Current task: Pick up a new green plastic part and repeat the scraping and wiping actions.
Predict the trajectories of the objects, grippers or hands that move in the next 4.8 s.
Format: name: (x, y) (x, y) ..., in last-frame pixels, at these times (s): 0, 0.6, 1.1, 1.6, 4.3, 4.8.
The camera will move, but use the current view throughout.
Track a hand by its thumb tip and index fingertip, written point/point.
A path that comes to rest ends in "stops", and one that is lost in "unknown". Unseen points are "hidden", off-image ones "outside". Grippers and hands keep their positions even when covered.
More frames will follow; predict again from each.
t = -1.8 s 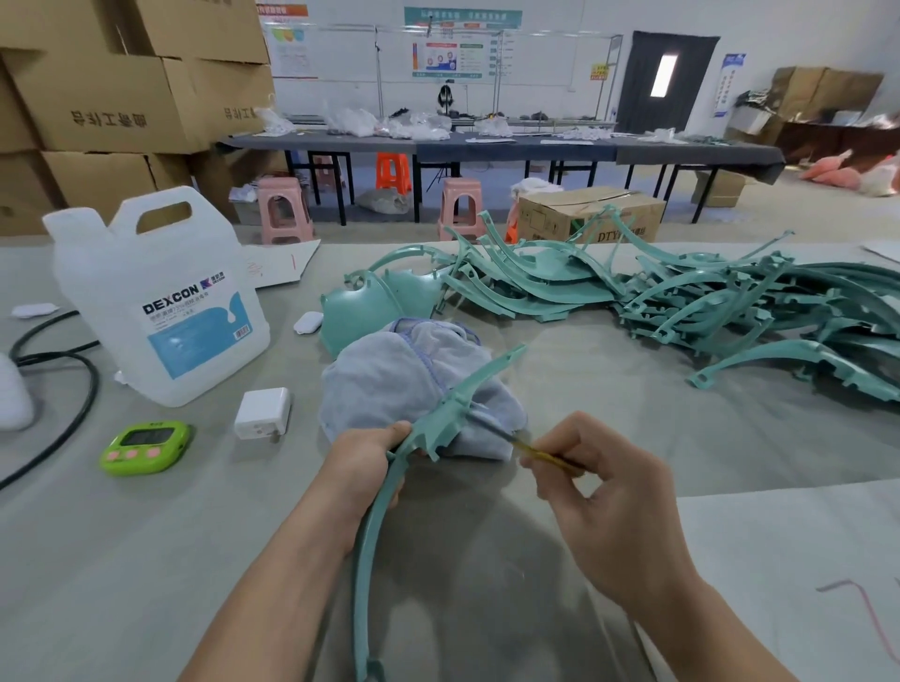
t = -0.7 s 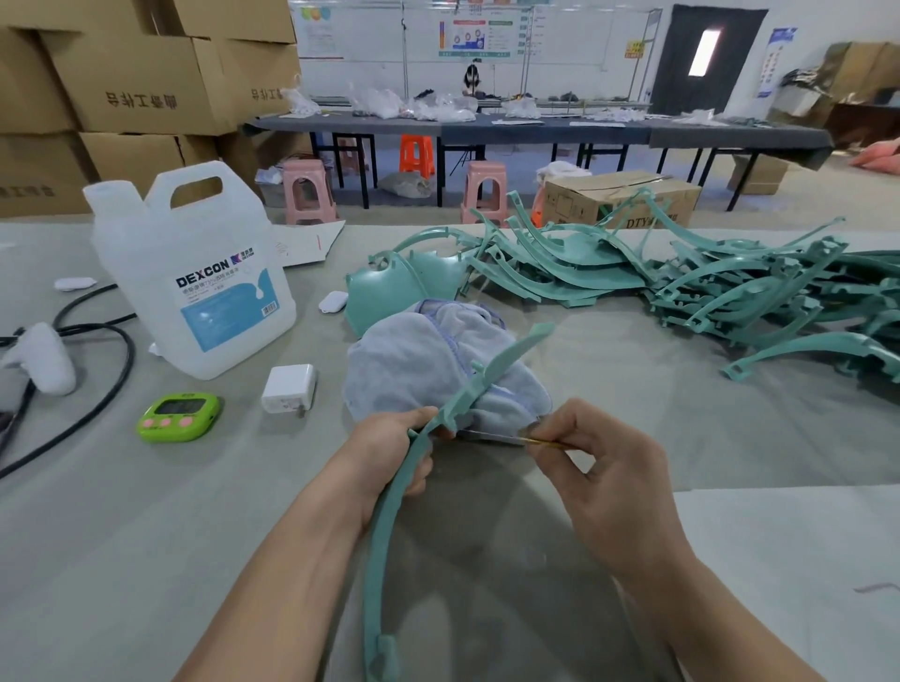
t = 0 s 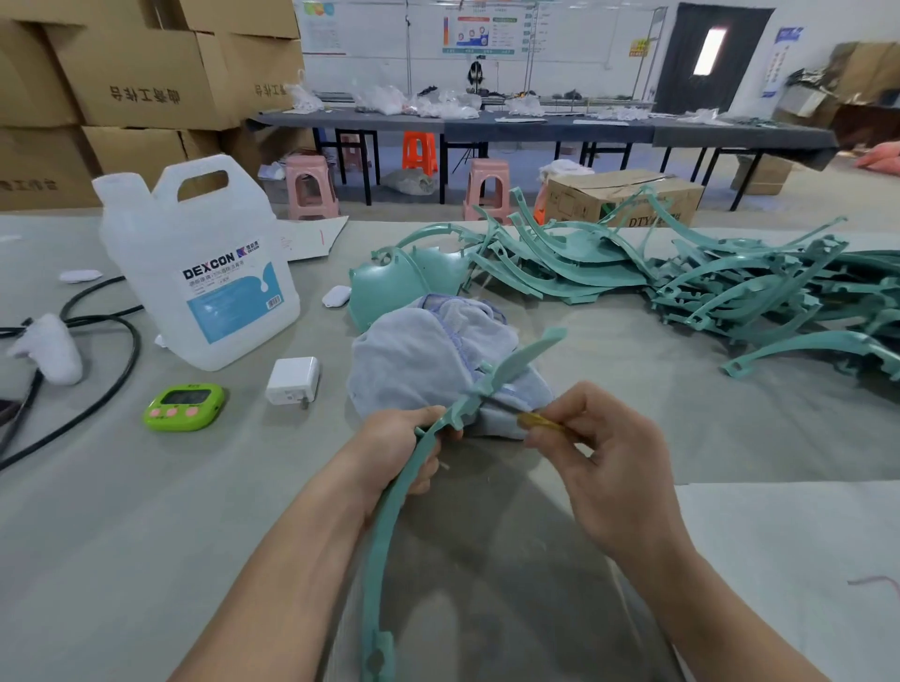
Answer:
green plastic part: (458, 411) (460, 408) (459, 418) (465, 408) hidden (446, 511)
yellow-handled scraping knife: (526, 418) (513, 442) (527, 452) (553, 417) (536, 431) (617, 387)
left hand: (437, 415)/(454, 436) (434, 412)/(455, 435) (449, 409)/(453, 435) (456, 421)/(460, 434) unknown
right hand: (527, 430)/(542, 429) (518, 461)/(537, 460) (536, 458)/(535, 455) (541, 437)/(561, 436) (545, 442)/(552, 459) (605, 402)/(587, 399)

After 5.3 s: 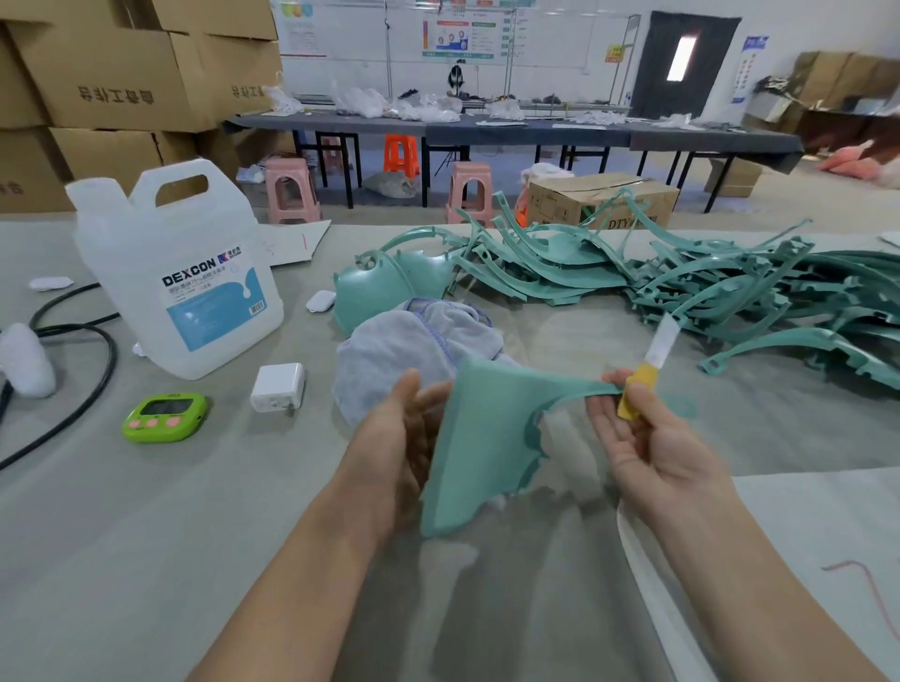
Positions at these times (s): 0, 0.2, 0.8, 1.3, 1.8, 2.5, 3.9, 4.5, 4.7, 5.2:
green plastic part: (485, 436) (492, 430) (477, 395) (483, 395) (481, 398) (455, 395) (487, 395) (525, 436) (525, 463) (459, 383)
yellow-handled scraping knife: (645, 373) (650, 365) (531, 418) (561, 373) (549, 375) (631, 402) (561, 389) (579, 389) (576, 386) (503, 442)
left hand: (435, 375)/(480, 394) (489, 400)/(488, 394) (449, 426)/(457, 379) (455, 427)/(466, 382) (452, 433)/(465, 389) (435, 410)/(443, 381) (471, 410)/(489, 395) (463, 397)/(506, 413) (474, 444)/(481, 451) (430, 402)/(429, 405)
right hand: (619, 383)/(610, 373) (623, 379)/(615, 372) (524, 438)/(520, 443) (560, 393)/(548, 401) (549, 391)/(539, 407) (636, 407)/(632, 442) (547, 410)/(541, 411) (567, 416)/(563, 426) (561, 412)/(554, 420) (503, 450)/(495, 443)

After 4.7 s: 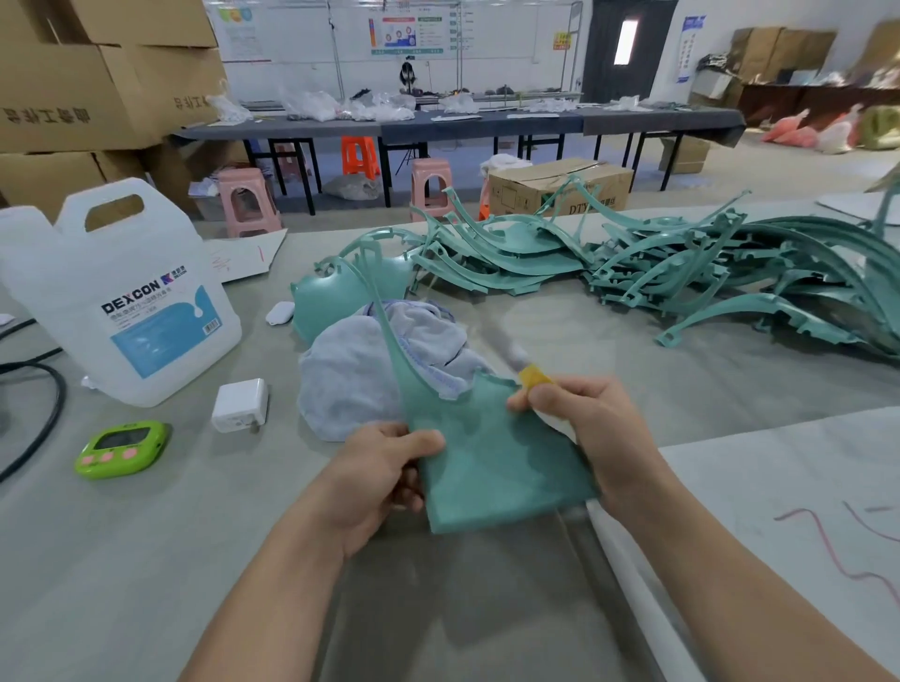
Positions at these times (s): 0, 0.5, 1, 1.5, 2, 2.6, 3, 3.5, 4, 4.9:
green plastic part: (492, 453) (422, 381) (441, 383) (427, 383) (415, 384) (362, 450) (327, 441) (292, 414) (316, 446) (380, 440)
yellow-handled scraping knife: (529, 373) (463, 435) (472, 424) (493, 393) (561, 362) (558, 391) (555, 410) stops
blue-grey cloth: (373, 366) (373, 366) (373, 366) (373, 366) (373, 366) (373, 366) (356, 363) (293, 471) (322, 432) (324, 256)
left hand: (442, 439)/(449, 446) (395, 403)/(393, 407) (410, 415)/(413, 419) (402, 415)/(402, 418) (377, 415)/(370, 413) (329, 413)/(347, 406) (289, 443)/(304, 391) (287, 375)/(350, 375) (314, 382)/(363, 384) (356, 405)/(383, 371)
right hand: (521, 398)/(515, 408) (469, 442)/(460, 436) (474, 432)/(464, 431) (487, 403)/(477, 411) (553, 382)/(541, 399) (481, 369)/(474, 344) (406, 355)/(404, 324) (313, 475)/(314, 410) (363, 416)/(363, 375) (381, 192)/(371, 209)

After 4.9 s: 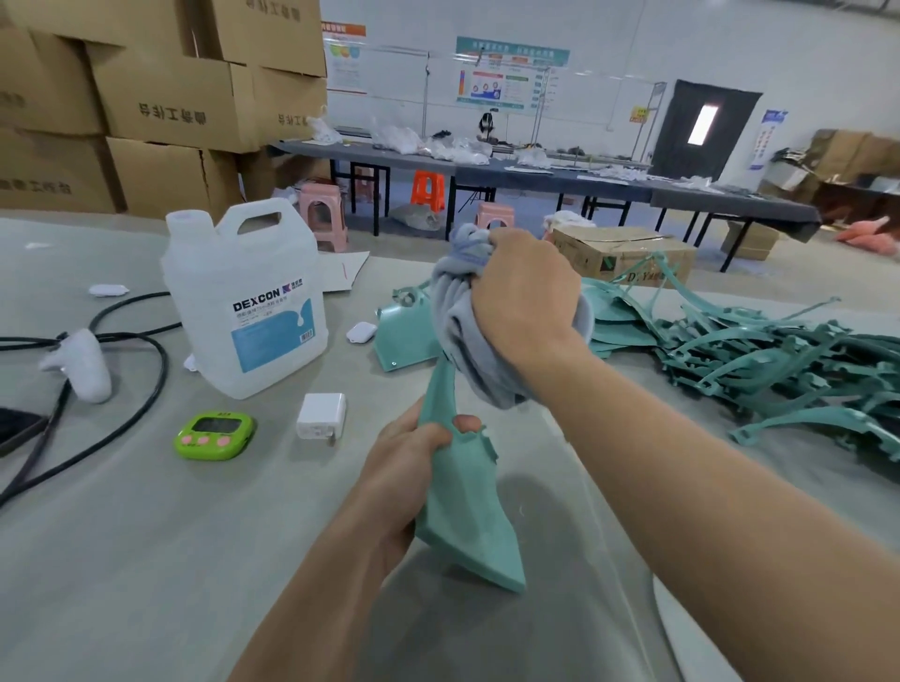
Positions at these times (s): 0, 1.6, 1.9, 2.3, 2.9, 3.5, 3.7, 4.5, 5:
green plastic part: (461, 485) (400, 443) (396, 469) (473, 480) (428, 457) (474, 461) (436, 426) (557, 431) (548, 519)
blue-grey cloth: (478, 316) (610, 384) (649, 440) (650, 445) (531, 443) (593, 440) (605, 451) stops
left hand: (443, 446)/(475, 419) (381, 404)/(393, 353) (514, 473)/(496, 404) (449, 448)/(406, 412) (415, 407)/(456, 418) (394, 387)/(421, 401) (337, 371)/(371, 375) (574, 495)/(582, 475) (433, 420)/(450, 455)
right hand: (501, 252)/(487, 266) (646, 358)/(641, 375) (688, 396)/(681, 407) (649, 397)/(663, 400) (469, 478)/(478, 441) (614, 435)/(625, 431) (615, 425)/(671, 419) (545, 444)/(526, 452) (528, 471)/(536, 488)

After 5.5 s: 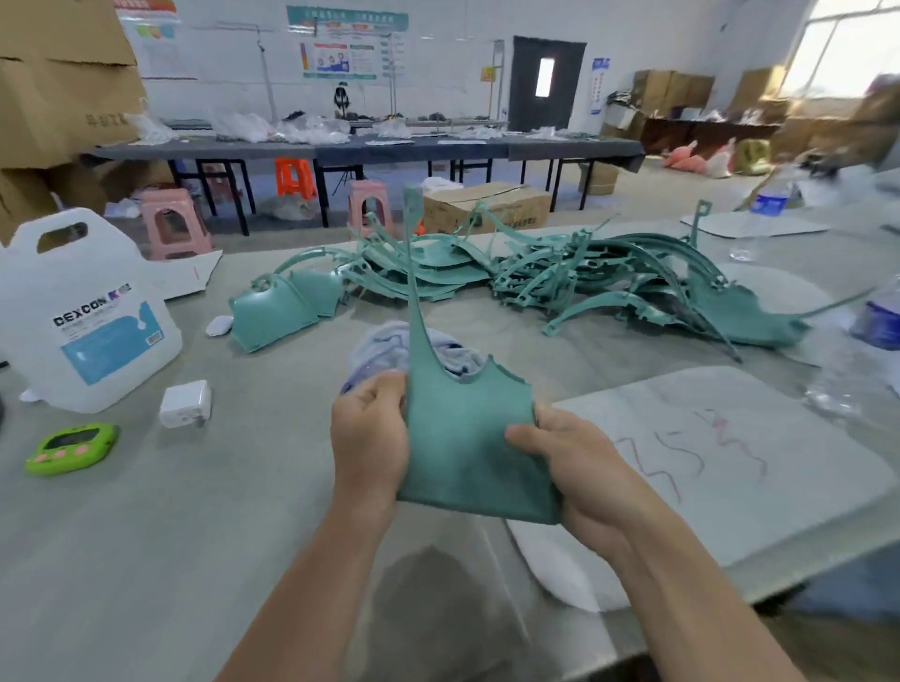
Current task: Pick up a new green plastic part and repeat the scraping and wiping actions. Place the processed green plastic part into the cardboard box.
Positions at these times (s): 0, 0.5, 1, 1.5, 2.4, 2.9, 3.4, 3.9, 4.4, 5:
green plastic part: (467, 436) outside outside outside hidden hidden hidden hidden hidden hidden
stack of green plastic parts: (429, 267) (429, 267) (429, 267) (429, 267) (429, 267) (429, 267) (431, 266) (416, 273) (403, 359) (393, 348)
left hand: (407, 385)/(416, 410) outside outside outside (418, 382)/(430, 374) (297, 354)/(289, 350) (308, 353)/(284, 333) (309, 351)/(292, 331) (325, 348)/(314, 336) (343, 390)/(304, 331)
right hand: (506, 440)/(479, 420) outside outside outside (426, 379)/(409, 372) (369, 307)/(372, 283) (366, 302)/(383, 237) (379, 307)/(374, 298) (375, 411)/(373, 391) (345, 372)/(360, 352)

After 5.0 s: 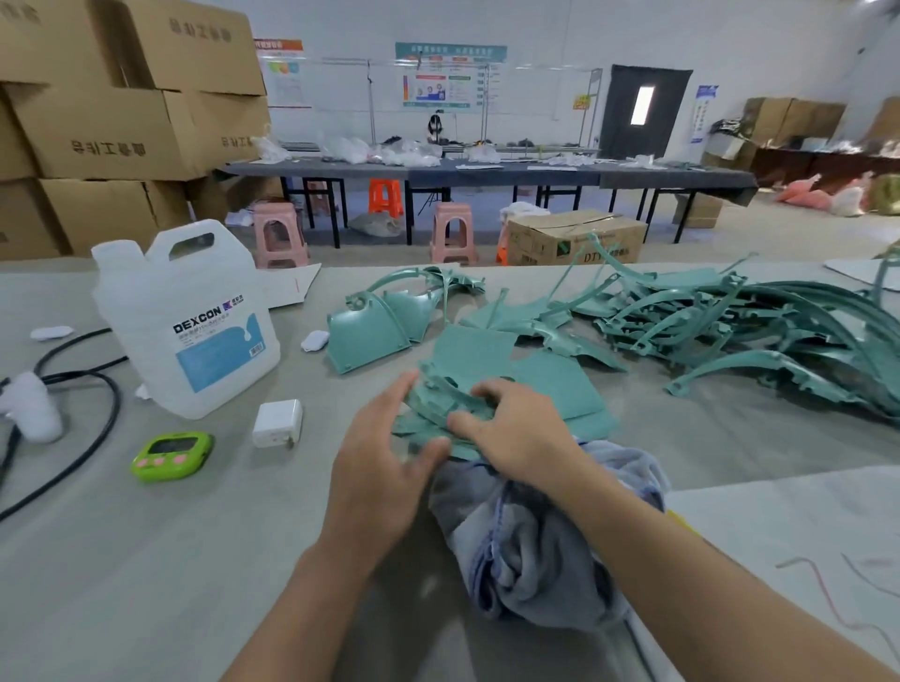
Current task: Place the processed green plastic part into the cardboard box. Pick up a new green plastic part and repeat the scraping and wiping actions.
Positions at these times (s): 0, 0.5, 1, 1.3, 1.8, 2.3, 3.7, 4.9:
yellow-handled scraping knife: (678, 519) (678, 519) (678, 519) (678, 519) (678, 519) (678, 519) (678, 519) (636, 512)
blue-grey cloth: (534, 541) (534, 541) (534, 541) (534, 541) (534, 541) (534, 541) (595, 388) (581, 392)
stack of green plastic parts: (499, 394) (463, 372) (450, 366) (444, 360) (451, 345) stops
green plastic part: hidden (562, 400) (567, 388) (577, 398) (555, 382) (517, 387) (399, 462) (412, 482)
left hand: (448, 442)/(415, 369) (447, 439)/(424, 395) (437, 449)/(463, 436) (444, 455)/(456, 399) (438, 431)/(433, 367) (438, 452)/(443, 422) (371, 402)/(354, 417) (395, 414)/(370, 421)
right hand: (449, 419)/(465, 395) (462, 439)/(473, 399) (506, 409)/(527, 386) (507, 420)/(512, 398) (503, 408)/(536, 394) (544, 423)/(538, 406) (668, 299)/(658, 317) (633, 502)/(655, 506)

